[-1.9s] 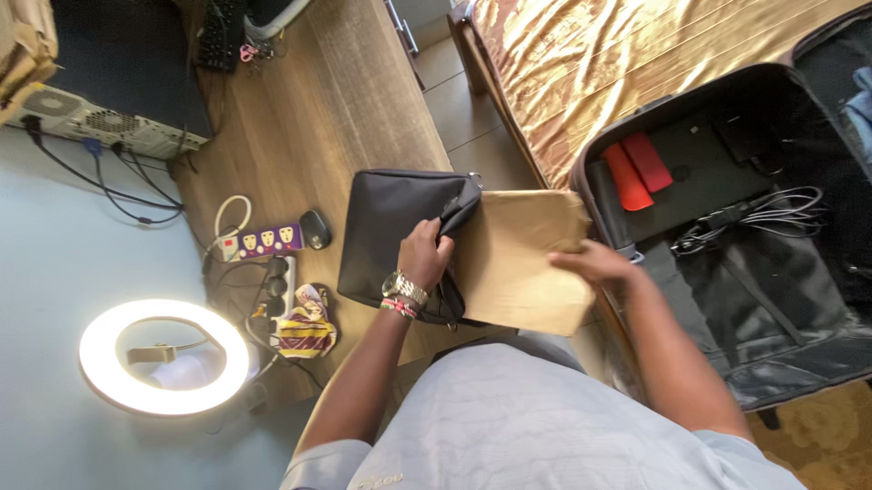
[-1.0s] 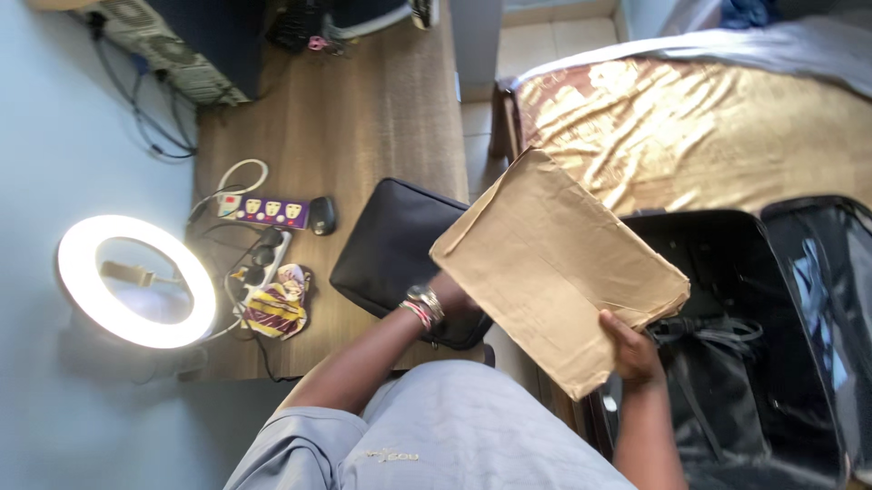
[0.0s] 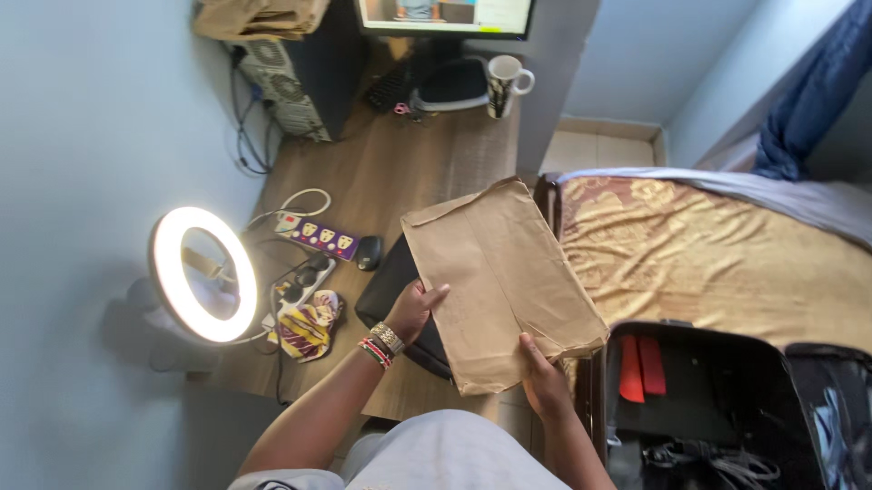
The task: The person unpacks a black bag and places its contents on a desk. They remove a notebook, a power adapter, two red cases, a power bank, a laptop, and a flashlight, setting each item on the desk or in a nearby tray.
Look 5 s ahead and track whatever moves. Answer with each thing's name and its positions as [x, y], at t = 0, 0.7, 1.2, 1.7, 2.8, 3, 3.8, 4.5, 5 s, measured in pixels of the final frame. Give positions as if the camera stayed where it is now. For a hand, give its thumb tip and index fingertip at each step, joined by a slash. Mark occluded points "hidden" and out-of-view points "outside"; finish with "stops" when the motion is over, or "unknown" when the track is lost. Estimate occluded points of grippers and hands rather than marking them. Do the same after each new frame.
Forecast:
black laptop bag: [402, 302] [402, 302] [402, 302] [402, 302] [418, 281] [421, 291] [401, 267] [409, 273] [414, 293]
large brown envelope: [501, 286] [136, 66] outside outside hidden hidden hidden [330, 14] [330, 14]
left hand: [449, 284]/[459, 280] [144, 79]/[157, 76] [117, 10]/[147, 17] [149, 38]/[168, 41] [319, 166]/[319, 164] [425, 263]/[426, 263] [475, 303]/[459, 287] [417, 246]/[417, 233] [437, 264]/[440, 252]
right hand: [527, 339]/[522, 324] [268, 164]/[266, 162] [213, 14]/[212, 21] outside [451, 313]/[471, 304] [461, 333]/[486, 329] [460, 319]/[470, 311] [455, 338]/[447, 317] [404, 288]/[404, 286]

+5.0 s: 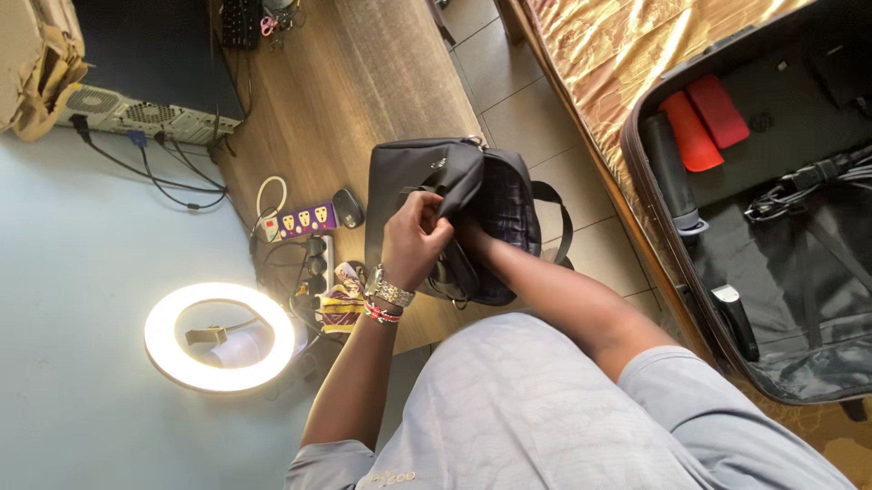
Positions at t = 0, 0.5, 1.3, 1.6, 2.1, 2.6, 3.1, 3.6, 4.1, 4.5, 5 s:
black laptop bag: [447, 218] [457, 223] [478, 226] [485, 223] [486, 221] [480, 221] [471, 218] [460, 227] [446, 235] [438, 236] [418, 234]
left hand: [443, 219]/[438, 203] [448, 228]/[444, 208] [455, 222]/[452, 207] [454, 222]/[451, 207] [437, 219]/[434, 206] [437, 218]/[434, 204] [431, 217]/[428, 204] [440, 222]/[437, 208] [458, 228]/[452, 215] [463, 226]/[457, 211] [459, 216]/[452, 203]
right hand: [433, 227]/[433, 222] [471, 234]/[477, 229] [465, 255]/[469, 235] [457, 253]/[467, 228] [460, 244]/[461, 222] [465, 250]/[460, 236] [459, 240]/[456, 222] [475, 211]/[472, 198] [442, 242]/[442, 242] [475, 241]/[476, 236] [575, 266]/[573, 256]

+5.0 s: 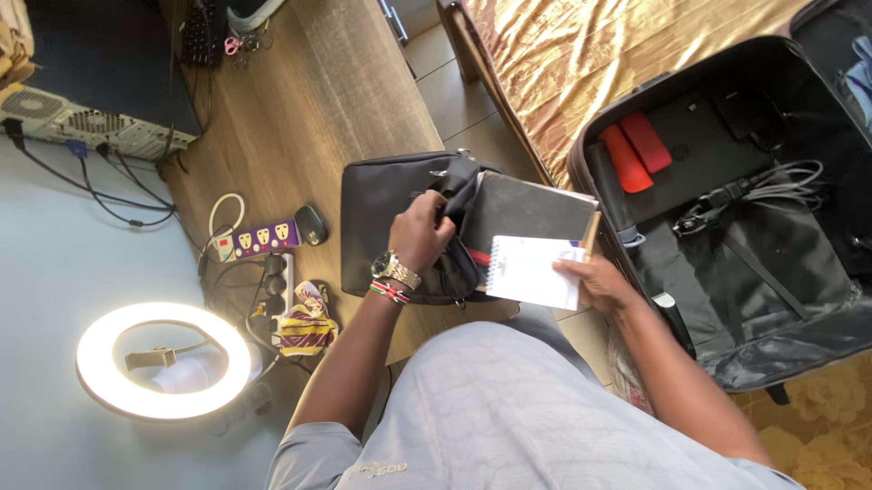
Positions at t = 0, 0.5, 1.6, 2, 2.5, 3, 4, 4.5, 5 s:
black laptop bag: [411, 227] [396, 232] [357, 303] stops
stack of notebooks with white notepad: [531, 238] [555, 205] [437, 269] [367, 241] [356, 231] [259, 271] outside outside outside
left hand: [447, 214]/[440, 202] [451, 219]/[437, 206] [411, 288]/[429, 268] [336, 256]/[358, 233] [321, 260]/[334, 233] [220, 301]/[233, 277] [53, 314]/[54, 270] outside outside
right hand: [556, 263]/[553, 255] [590, 243]/[581, 228] [450, 231]/[447, 244] [449, 268]/[423, 246] [411, 271]/[406, 244] [307, 298]/[305, 283] outside/[35, 140] outside outside

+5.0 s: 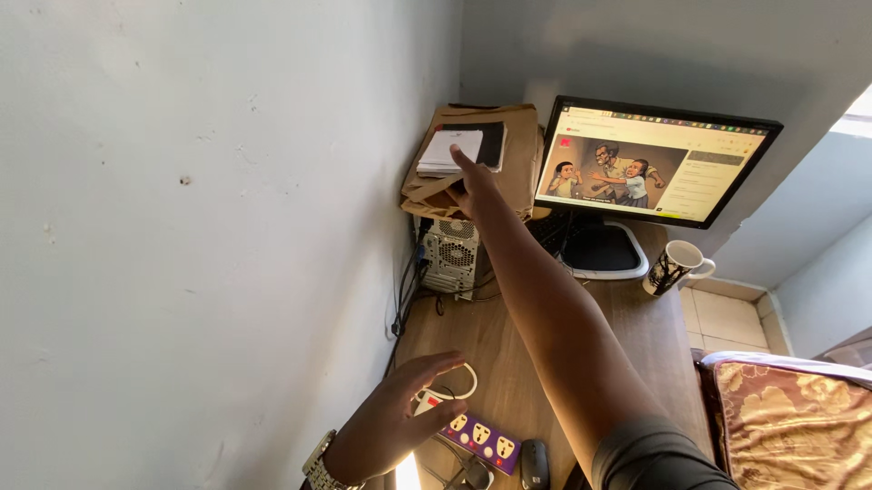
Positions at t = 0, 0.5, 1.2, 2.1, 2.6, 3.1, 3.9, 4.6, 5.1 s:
black laptop bag: [578, 479] [578, 479] [578, 479] outside outside outside outside outside outside
stack of notebooks with white notepad: [461, 150] [469, 180] [469, 180] [469, 180] [469, 180] hidden hidden hidden hidden
left hand: [463, 407]/[461, 358] [469, 422]/[469, 366] outside outside outside outside outside outside outside
right hand: [453, 151]/[467, 167] [473, 182]/[484, 184] outside outside outside outside outside outside outside

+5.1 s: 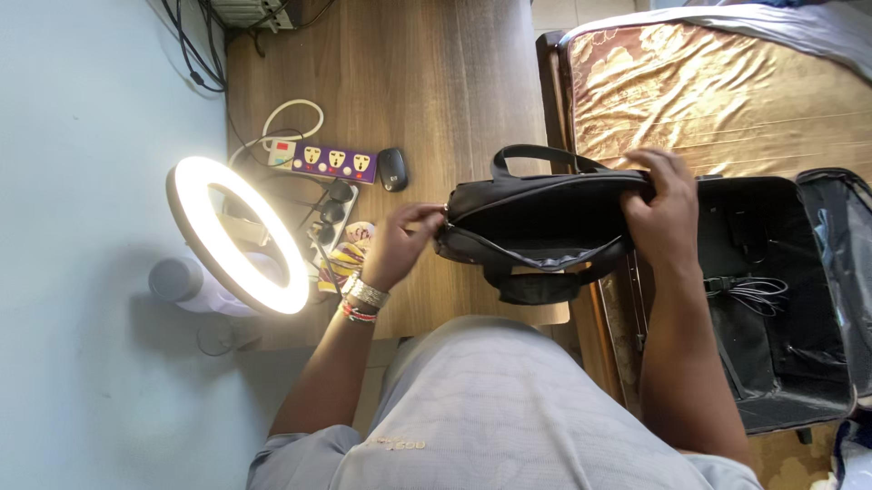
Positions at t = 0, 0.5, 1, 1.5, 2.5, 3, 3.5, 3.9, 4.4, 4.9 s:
black laptop bag: [542, 227] [540, 229] [542, 217] [555, 215] [596, 210] [565, 214] [546, 201] [547, 189] [561, 190] [559, 189]
left hand: [435, 218]/[437, 209] [444, 225]/[443, 208] [439, 194]/[432, 202] [485, 210]/[468, 217] [512, 231]/[519, 188] [497, 214]/[503, 190] [485, 191]/[489, 167] [482, 206]/[517, 158] [520, 175]/[522, 170] [515, 172]/[519, 151]
right hand: [635, 195]/[626, 157] [488, 239]/[494, 221] [479, 248]/[482, 217] [479, 219]/[487, 197] [513, 212]/[515, 201] [662, 192]/[660, 189] [647, 188]/[658, 181] [547, 229]/[537, 229] [470, 253]/[477, 236] [480, 235]/[488, 240]

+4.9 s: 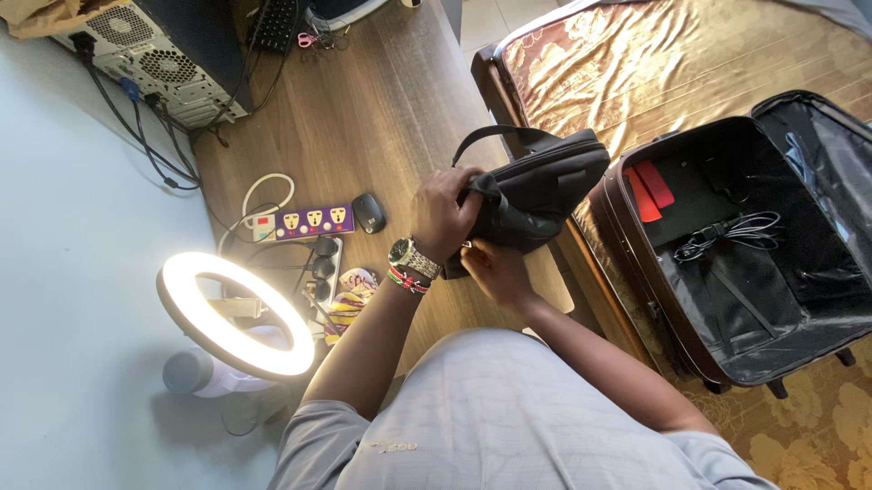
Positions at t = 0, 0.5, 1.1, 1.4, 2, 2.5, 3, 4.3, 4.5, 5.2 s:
black laptop bag: [527, 197] [521, 209] [525, 204] [527, 196] [520, 196] [532, 205] [542, 215] [548, 206] [551, 202] [541, 203]
left hand: [478, 190]/[477, 169] [492, 194]/[479, 179] [509, 206]/[505, 188] [506, 201]/[500, 188] [480, 208]/[495, 171] [491, 220]/[514, 202] [499, 231]/[525, 214] [506, 215]/[526, 188] [508, 217]/[527, 188] [509, 203]/[528, 179]
right hand: [463, 255]/[472, 258] [606, 221]/[610, 233] [597, 194]/[573, 196] [511, 246]/[510, 239] [501, 237]/[494, 214] [500, 225]/[500, 215] [498, 242]/[495, 220] [578, 223]/[561, 204] [566, 235]/[543, 228] [517, 258]/[513, 251]

